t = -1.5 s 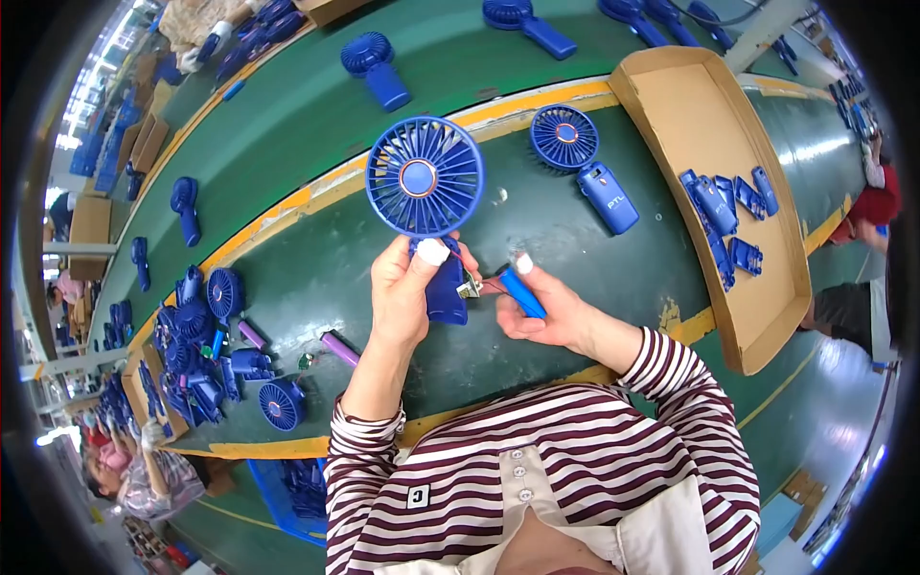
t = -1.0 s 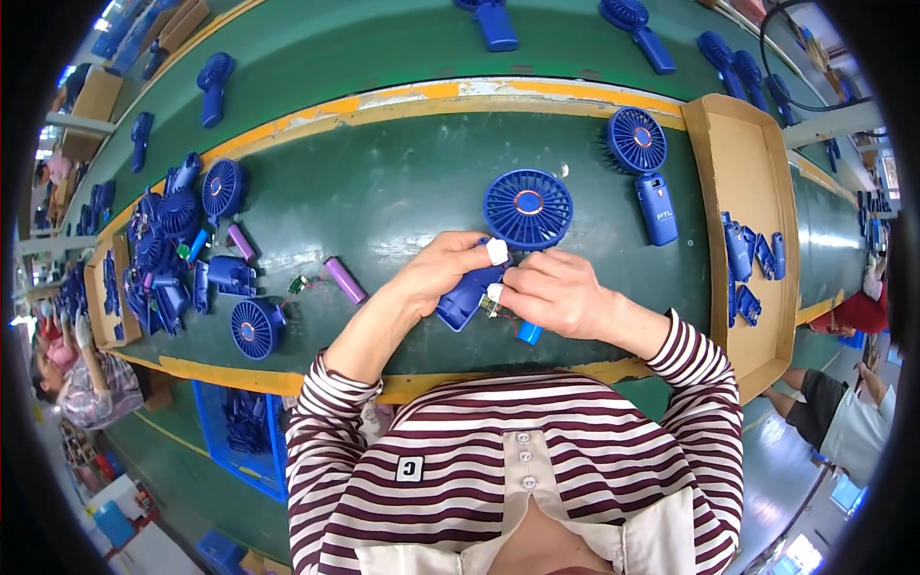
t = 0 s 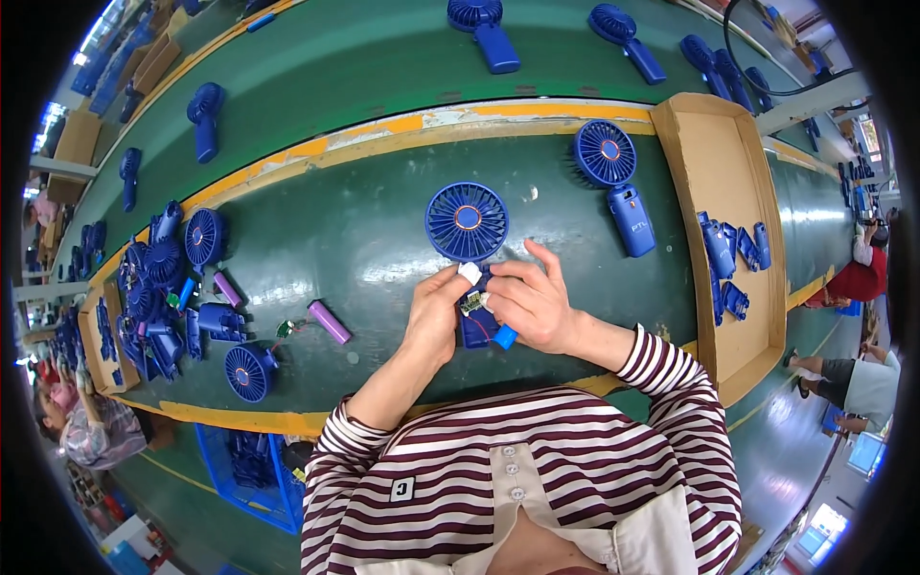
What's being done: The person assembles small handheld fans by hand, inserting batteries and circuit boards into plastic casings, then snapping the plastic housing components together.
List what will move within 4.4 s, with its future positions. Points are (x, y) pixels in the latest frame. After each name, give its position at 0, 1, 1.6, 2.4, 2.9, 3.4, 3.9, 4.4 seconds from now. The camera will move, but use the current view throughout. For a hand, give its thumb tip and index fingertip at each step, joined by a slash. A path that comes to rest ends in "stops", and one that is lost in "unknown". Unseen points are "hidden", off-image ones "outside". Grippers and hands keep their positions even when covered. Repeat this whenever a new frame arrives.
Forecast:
blue battery with wired circuit board: (505, 336) (520, 280) (502, 313) (495, 311) (497, 302) (509, 276) (477, 289) (476, 307)
left hand: (472, 272)/(483, 265) (456, 258)/(482, 259) (460, 271)/(480, 270) (471, 287)/(481, 283) (476, 277)/(482, 275) (469, 265)/(475, 263) stops
right hand: (499, 310)/(497, 300) (509, 275)/(503, 267) (508, 293)/(502, 284) (505, 291)/(499, 284) (503, 288)/(497, 283) (521, 299)/(506, 260) (493, 337)/(481, 306) (476, 341)/(482, 291)

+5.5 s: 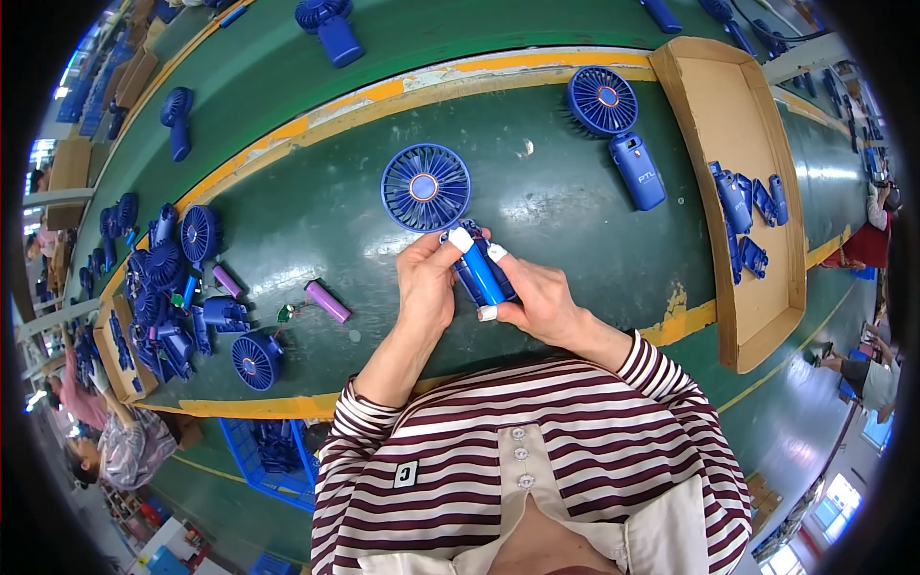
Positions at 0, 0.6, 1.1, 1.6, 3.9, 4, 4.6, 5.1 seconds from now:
blue handheld fan: (446, 223) (436, 220) (439, 216) (459, 226) (465, 226) stops
blue battery with wired circuit board: (480, 273) (480, 258) (473, 251) (486, 275) (498, 280) (497, 280) (491, 277) (486, 274)
blue handle cover: hidden hidden hidden (747, 215) (519, 229) (516, 237) (495, 282) (486, 313)
left hand: (462, 235)/(472, 229) (455, 230)/(458, 216) (453, 238)/(457, 223) (466, 247)/(474, 233) (476, 250)/(486, 233) (476, 251)/(487, 233) (470, 252)/(481, 239) (474, 256)/(483, 244)
right hand: (489, 311)/(496, 252) (496, 283)/(505, 227) (496, 265)/(504, 256) (739, 223)/(744, 215) (519, 273)/(531, 203) (519, 279)/(527, 210) (521, 301)/(510, 261) (525, 310)/(500, 282)

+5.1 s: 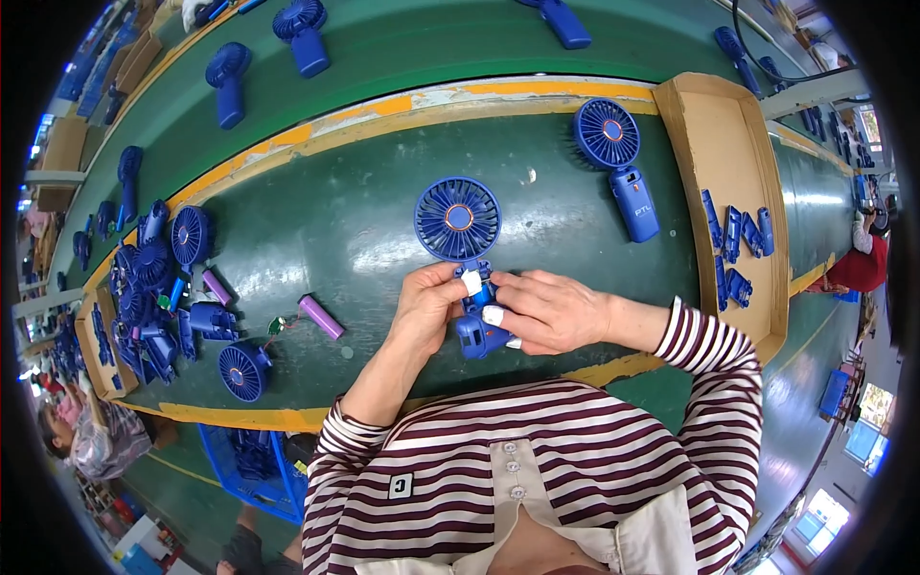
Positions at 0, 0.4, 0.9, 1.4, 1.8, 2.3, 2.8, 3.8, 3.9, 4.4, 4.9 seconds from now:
blue handheld fan: (467, 254) (469, 256) (470, 257) (473, 254) (475, 254) (474, 251) (478, 252) (437, 249) (434, 251) (444, 226) (418, 185)
blue battery with wired circuit board: (482, 298) (478, 302) (479, 303) (498, 329) hidden hidden hidden hidden hidden hidden hidden
blue handle cover: (482, 336) (480, 343) (484, 348) (509, 302) (500, 303) (491, 295) (496, 305) (486, 296) (481, 295) (484, 266) (448, 241)
left hand: (471, 279)/(480, 268) (470, 282)/(482, 269) (472, 282)/(481, 269) (479, 283)/(490, 269) (459, 258)/(482, 260) (454, 254)/(482, 256) (484, 263)/(493, 263) (471, 274)/(475, 252) (469, 275)/(471, 254) (487, 267)/(479, 226) (435, 233)/(440, 191)
right hand: (519, 335)/(497, 307) (521, 325)/(491, 318) (521, 326)/(493, 319) (541, 335)/(528, 280) (507, 338)/(519, 282) (496, 325)/(509, 278) (498, 346)/(509, 285) (471, 314)/(473, 297) (466, 319)/(470, 303) (477, 292)/(473, 276) (441, 255)/(428, 250)

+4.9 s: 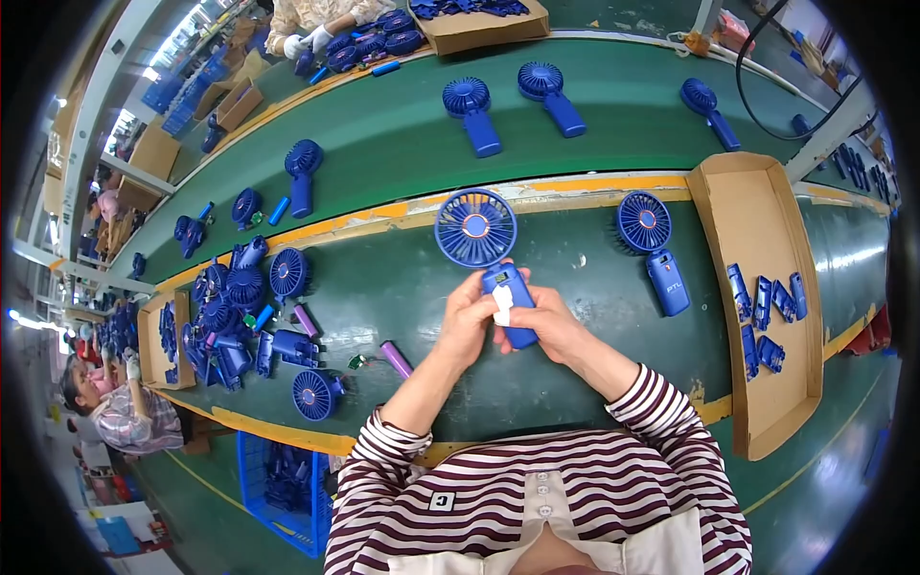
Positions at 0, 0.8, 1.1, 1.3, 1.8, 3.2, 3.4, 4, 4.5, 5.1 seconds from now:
blue handheld fan: (490, 262) (502, 268) (522, 241) (491, 187) (367, 150) (478, 107) stops
blue handle cover: (510, 305) (523, 307) (525, 286) (486, 230) hidden hidden hidden hidden hidden hidden
blue round fan head: (246, 206) (246, 206) (246, 206) (246, 206) (246, 206) (282, 190) (281, 195) (355, 228) (485, 369) (495, 341)
blue battery with wired circuit board: (279, 210) (279, 210) (279, 210) (279, 210) (279, 210) (279, 210) (294, 228) (402, 339) (471, 358) (506, 386)
blue handle casing half: hidden hidden hidden hidden hidden (355, 329) (350, 329) (347, 378) (359, 248) (419, 304)
blue handle casing half: hidden hidden hidden hidden hidden (340, 325) (334, 326) (336, 375) (342, 236) (373, 276)
blue round fan head: (315, 394) (315, 394) (315, 394) (315, 394) (315, 394) (315, 394) (315, 394) (318, 375) (321, 283) (319, 285)
purple battery with wired circuit board: (397, 359) (397, 359) (397, 359) (397, 359) (397, 359) (397, 359) (397, 359) (397, 359) (396, 330) (398, 322)
left hand: (501, 298)/(508, 265) (518, 298)/(520, 276) (507, 274)/(521, 252) (477, 202)/(484, 196) (343, 173)/(332, 170) (333, 338)/(328, 316) (330, 340)/(322, 319) (334, 380)/(320, 369) (349, 258)/(332, 241) (239, 336)/(221, 340)
right hand: (504, 315)/(494, 312) (515, 317)/(508, 306) (520, 284)/(504, 289) (503, 265)/(494, 263) (505, 271)/(501, 258) (306, 175)/(319, 138) (303, 188)/(319, 141) (462, 179)/(481, 124) (561, 321)/(593, 231) (567, 313)/(590, 241)

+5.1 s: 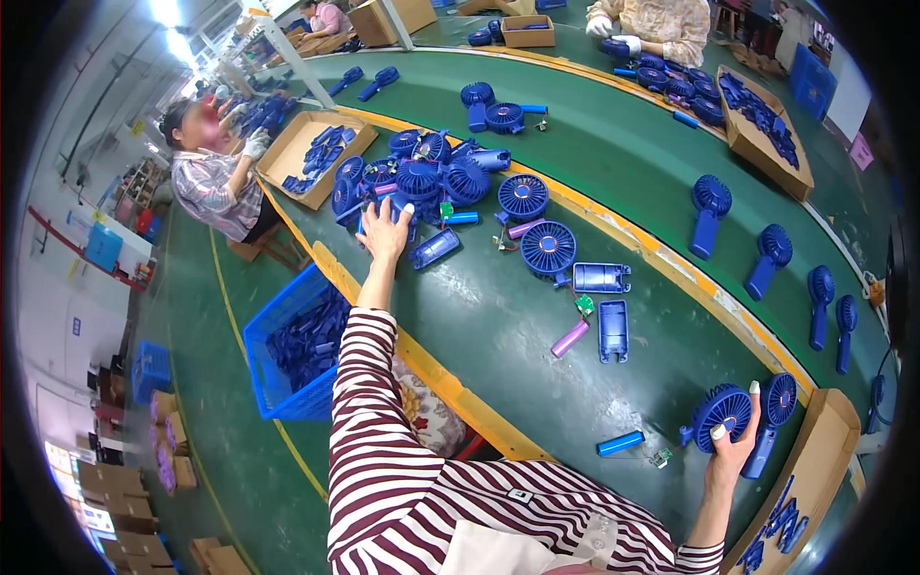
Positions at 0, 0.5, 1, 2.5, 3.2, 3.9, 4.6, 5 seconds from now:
blue round fan head: (722, 417) (727, 424) (739, 432) (786, 442) (764, 420) (754, 388) (776, 380) (768, 397)
blue battery with wired circuit board: (621, 443) (621, 443) (621, 443) (685, 485) (676, 482) (670, 475) (664, 468) (655, 465)
blue handle casing half: (614, 329) (614, 329) (614, 329) (649, 369) (650, 435) (658, 413) (676, 410) (661, 416)
stack of blue handle casings: (388, 216) (409, 250) (578, 312) stops
left hand: (408, 210)/(384, 198) (419, 257)/(393, 244) (428, 276)/(418, 258) (663, 358)/(668, 356) (666, 434)/(678, 426) (692, 385)/(685, 398) (707, 381)/(703, 391) (700, 392)/(693, 407)
right hand: (717, 426)/(752, 388) (720, 429)/(753, 393) (727, 435)/(758, 397) (736, 417)/(763, 393) (704, 408)/(737, 374) (678, 436)/(692, 423) (719, 448)/(680, 439) (672, 457)/(682, 441)

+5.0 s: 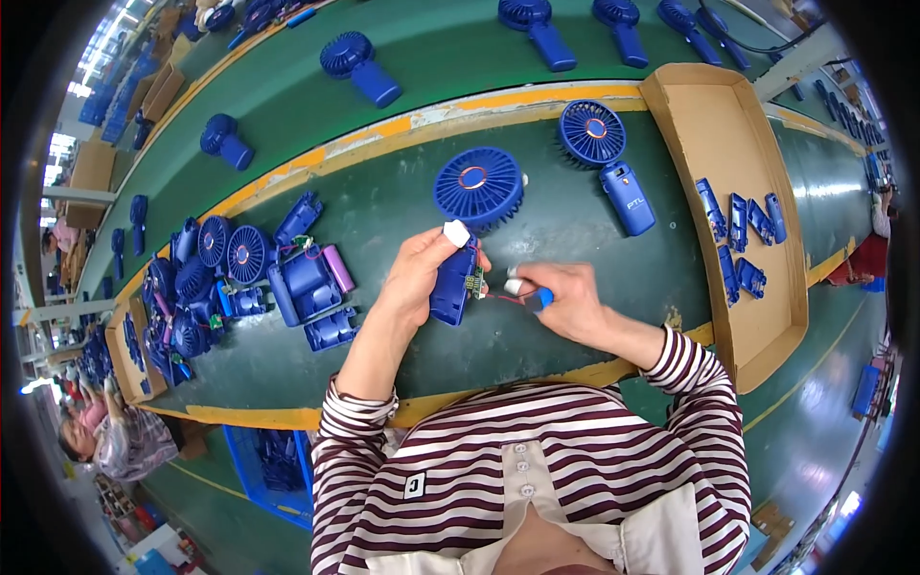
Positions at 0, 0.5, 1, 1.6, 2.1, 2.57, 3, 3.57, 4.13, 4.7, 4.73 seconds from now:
blue round fan head: (479, 188) (516, 232) (485, 213) (464, 216) (462, 219) (464, 219) (468, 221) (470, 227) stops
blue battery with wired circuit board: (538, 299) (531, 350) (530, 336) (518, 295) (525, 262) (529, 266) (526, 290) (509, 319) (506, 310) stops
blue handle casing half: (453, 285) (463, 314) (479, 309) (491, 308) (492, 308) (493, 308) (494, 314) (489, 323) stops
left hand: (460, 230)/(477, 244) (486, 263)/(497, 274) (478, 269)/(495, 264) (456, 252)/(473, 262) (454, 256)/(485, 252) (457, 254)/(487, 250) (459, 263)/(484, 262) (478, 291)/(485, 280) (477, 286)/(486, 284) (471, 275)/(483, 272) (474, 277)/(485, 275)
right hand: (522, 296)/(513, 276) (517, 319)/(504, 308) (516, 311)/(509, 297) (508, 280)/(500, 267) (507, 275)/(499, 258) (512, 279)/(500, 260) (511, 278)/(502, 268) (509, 298)/(505, 290) (508, 291)/(503, 284) stops

